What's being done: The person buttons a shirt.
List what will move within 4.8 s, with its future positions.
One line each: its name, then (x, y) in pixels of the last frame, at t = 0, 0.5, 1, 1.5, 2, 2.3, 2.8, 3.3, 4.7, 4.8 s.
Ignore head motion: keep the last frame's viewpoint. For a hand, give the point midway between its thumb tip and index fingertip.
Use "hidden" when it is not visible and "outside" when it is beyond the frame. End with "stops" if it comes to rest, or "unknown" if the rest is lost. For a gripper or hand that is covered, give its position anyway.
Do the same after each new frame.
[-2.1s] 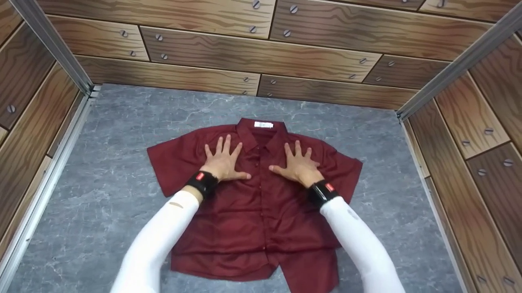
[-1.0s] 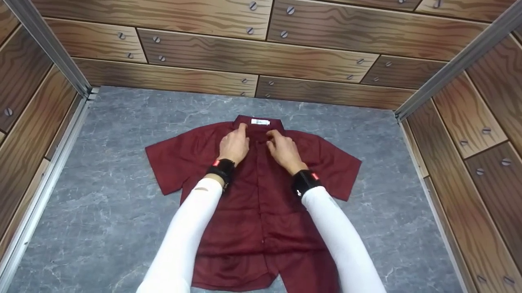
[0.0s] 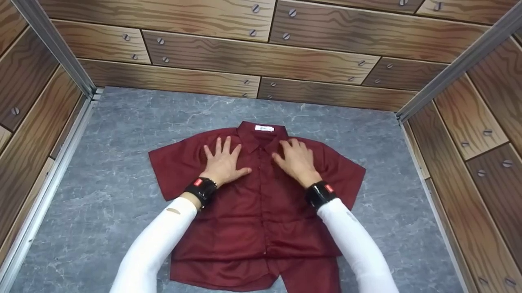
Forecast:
left hand: (254, 162) (258, 156) (263, 149) (263, 149) (263, 151) (264, 151) (264, 150) (263, 151) stops
right hand: (283, 152) (270, 149) (268, 147) (266, 149) (266, 150) (268, 151) (268, 150) (271, 148) (283, 159) (283, 158)

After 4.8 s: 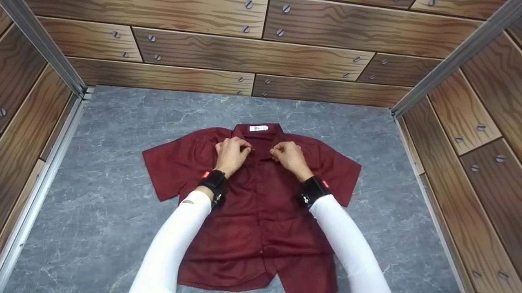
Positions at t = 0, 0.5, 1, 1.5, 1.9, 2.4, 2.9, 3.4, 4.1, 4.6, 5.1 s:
right hand: (278, 155) (275, 154) (270, 153) (267, 154) (266, 151) (267, 151) (268, 154) stops

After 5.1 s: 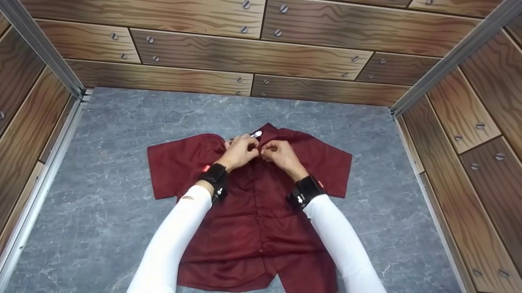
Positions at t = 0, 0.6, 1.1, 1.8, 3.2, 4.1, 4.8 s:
left hand: (265, 155) (265, 151) (264, 153) (256, 149) (228, 149) (233, 145) (225, 155)
right hand: (270, 156) (272, 151) (273, 149) (273, 149) (294, 149) (288, 151) (310, 156)

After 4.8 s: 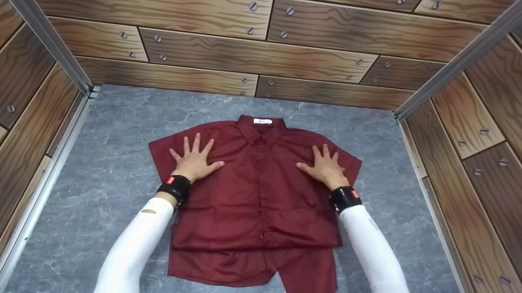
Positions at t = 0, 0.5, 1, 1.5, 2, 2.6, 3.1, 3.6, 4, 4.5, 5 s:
left hand: (228, 154) (241, 153) (265, 161) (264, 163) (263, 160) (263, 159) (265, 159) (264, 158) (262, 158) (261, 159) (263, 162)
right hand: (312, 157) (298, 150) (282, 156) (281, 157) (269, 161) (267, 160) (267, 158) (267, 158) (272, 160) (270, 167) (274, 166)

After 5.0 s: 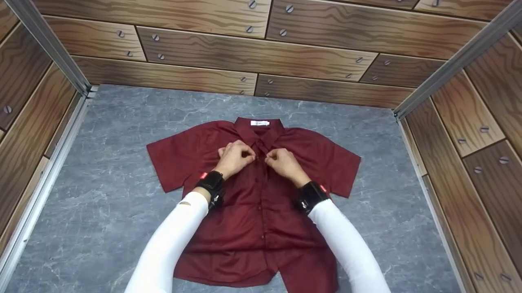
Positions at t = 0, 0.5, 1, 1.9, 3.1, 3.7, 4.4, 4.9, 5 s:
left hand: (263, 162) (265, 165) (263, 165) (262, 165) (263, 165) (265, 165) (264, 166) (243, 154) (238, 153)
right hand: (274, 165) (271, 164) (268, 163) (266, 164) (269, 164) (270, 164) (271, 165) (282, 156) (284, 158)

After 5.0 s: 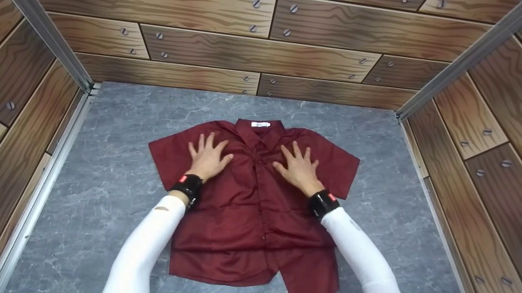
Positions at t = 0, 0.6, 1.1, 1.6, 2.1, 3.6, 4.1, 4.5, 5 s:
dark red short-sleeved shirt: (260, 195) (260, 189) (260, 189) (260, 186) stops
left hand: (240, 152) (238, 145) (248, 165) (249, 162) (255, 159) (266, 166) stops

